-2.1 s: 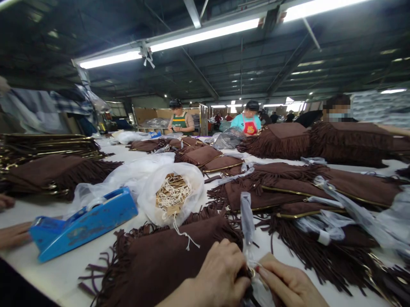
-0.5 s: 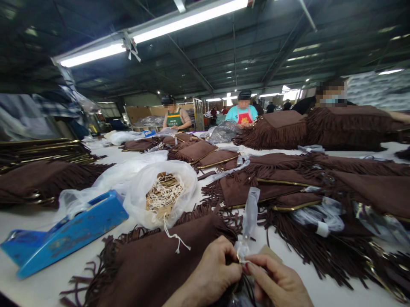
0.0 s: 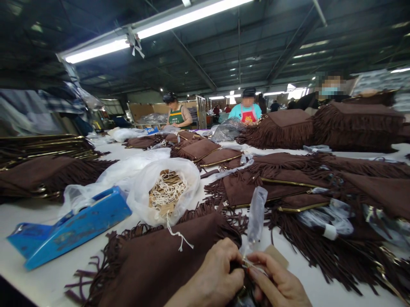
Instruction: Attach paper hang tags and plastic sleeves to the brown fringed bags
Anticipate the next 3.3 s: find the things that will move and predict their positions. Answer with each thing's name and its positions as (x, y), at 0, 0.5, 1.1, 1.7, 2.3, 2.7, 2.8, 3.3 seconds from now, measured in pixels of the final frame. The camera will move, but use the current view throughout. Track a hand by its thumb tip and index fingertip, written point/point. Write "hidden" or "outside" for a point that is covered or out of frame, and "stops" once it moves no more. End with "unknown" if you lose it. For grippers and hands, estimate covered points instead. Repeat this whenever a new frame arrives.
brown fringed bag: (165, 263) (161, 265) (158, 272) (158, 274) (160, 272) (159, 273) (160, 274) (158, 279)
kraft paper hang tag with string: (276, 258) (275, 258) (274, 258) (273, 259) (266, 253) (266, 263) (267, 265) (263, 271)
left hand: (240, 275)/(246, 273) (237, 267)/(241, 274) (233, 247)/(237, 250) (232, 241)/(235, 247) (240, 260)/(246, 265) (239, 261)/(241, 262) (234, 259)/(236, 258) (225, 242)/(225, 241)

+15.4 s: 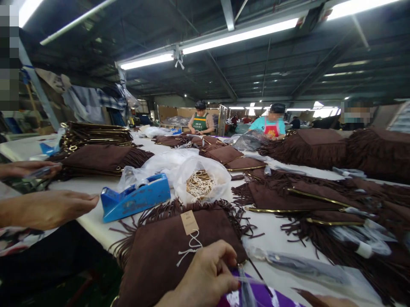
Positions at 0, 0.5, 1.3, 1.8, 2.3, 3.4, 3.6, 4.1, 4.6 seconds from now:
brown fringed bag: (173, 254) (178, 255) (176, 249) (176, 248) (177, 244) stops
kraft paper hang tag with string: hidden hidden (285, 303) hidden hidden hidden (278, 285) (273, 278) (270, 277)
left hand: (239, 289)/(239, 269) (260, 291)/(274, 295) (246, 245)/(251, 251) (247, 254)/(256, 249) (243, 256)/(250, 249) (246, 250)/(247, 246) (244, 245)/(246, 241) (247, 245)/(248, 238) (253, 249)/(258, 255)

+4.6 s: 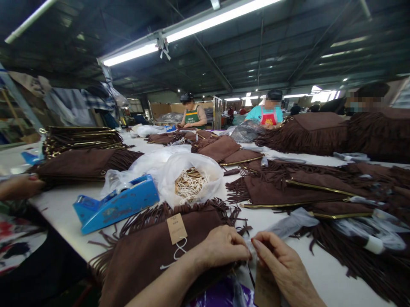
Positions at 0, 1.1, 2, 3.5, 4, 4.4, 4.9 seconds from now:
kraft paper hang tag with string: (266, 287) (262, 298) hidden (264, 288) (255, 284) (252, 278) (258, 283)
left hand: (247, 255)/(253, 260) (241, 265)/(249, 251) (241, 264)/(248, 251) (245, 247)/(246, 236) (247, 240)/(243, 240) (236, 225)/(233, 225) (240, 225)/(237, 228)
right hand: (252, 241)/(252, 248) (251, 262)/(251, 277) (251, 259)/(252, 276) (252, 237)/(248, 246) (253, 238)/(250, 248) (253, 280)/(247, 258) (248, 252)/(238, 245)

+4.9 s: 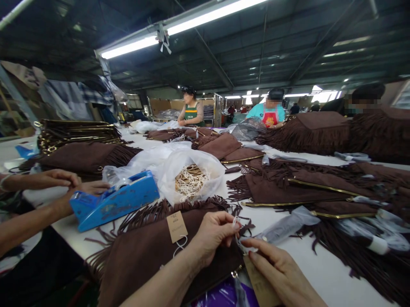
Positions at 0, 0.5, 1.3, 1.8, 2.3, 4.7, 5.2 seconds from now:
brown fringed bag: (163, 255) (163, 255) (163, 255) (163, 255) (163, 255) (170, 261) (224, 259)
left hand: (244, 224)/(239, 227) (251, 226)/(246, 231) (248, 222)/(242, 230) (248, 225)/(241, 227) (246, 219)/(240, 224) (177, 246)/(189, 227) unknown
right hand: (250, 251)/(240, 244) (241, 250)/(233, 253) (245, 247)/(235, 249) (244, 250)/(235, 253) (245, 249)/(235, 250) (217, 282)/(211, 281) (261, 245)/(250, 238)

